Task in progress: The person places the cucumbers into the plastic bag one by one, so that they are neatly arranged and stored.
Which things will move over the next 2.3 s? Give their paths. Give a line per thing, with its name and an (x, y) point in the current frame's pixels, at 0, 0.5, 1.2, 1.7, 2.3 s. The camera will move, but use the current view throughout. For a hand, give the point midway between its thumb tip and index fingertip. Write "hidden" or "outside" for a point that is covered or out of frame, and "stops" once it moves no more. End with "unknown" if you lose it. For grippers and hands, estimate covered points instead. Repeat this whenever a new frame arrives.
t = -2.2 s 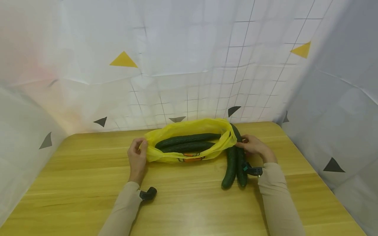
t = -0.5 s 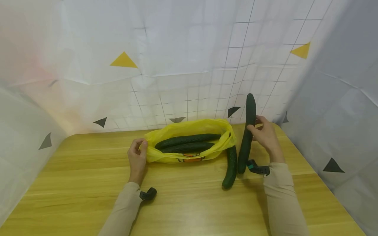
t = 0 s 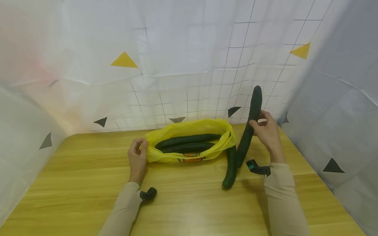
long dark green cucumber: (250, 127) (251, 118) (247, 112) (243, 112) (230, 114)
right hand: (258, 115) (258, 110) (254, 106) (250, 107) (236, 111)

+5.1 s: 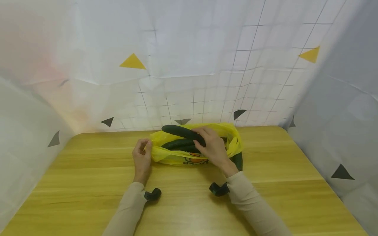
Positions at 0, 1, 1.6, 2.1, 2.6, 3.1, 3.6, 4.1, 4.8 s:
long dark green cucumber: (192, 136) (191, 147) (191, 148) (191, 151) (191, 152) (189, 153) stops
right hand: (197, 136) (190, 145) (190, 149) (190, 151) (190, 153) (190, 154) (189, 154) (189, 155) (192, 154)

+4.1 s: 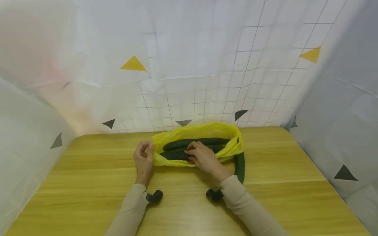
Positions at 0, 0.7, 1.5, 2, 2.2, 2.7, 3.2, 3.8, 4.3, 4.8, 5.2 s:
right hand: (190, 156) (193, 155) (222, 132) (256, 129) (257, 131) (252, 139) (249, 142) (244, 147) (240, 151) (241, 148) (243, 147)

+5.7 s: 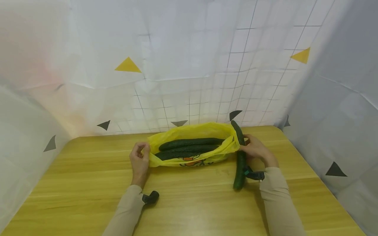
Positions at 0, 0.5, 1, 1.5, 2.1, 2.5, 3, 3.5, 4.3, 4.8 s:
curved dark green cucumber: (242, 155) (248, 146) (253, 135) (259, 123) (257, 115) (251, 112) (241, 114) (230, 118) (213, 125) (207, 128)
right hand: (243, 141) (251, 133) (259, 122) (267, 114) (265, 110) (259, 108) (248, 111) (234, 114) (216, 125) (212, 128)

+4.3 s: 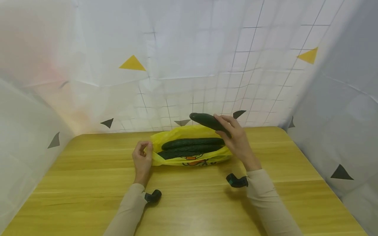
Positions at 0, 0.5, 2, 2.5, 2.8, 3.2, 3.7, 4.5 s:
curved dark green cucumber: (217, 125) (211, 128) (194, 140) stops
right hand: (219, 125) (216, 128) (200, 139) (198, 142) (198, 142) (198, 141) (197, 143) (196, 162)

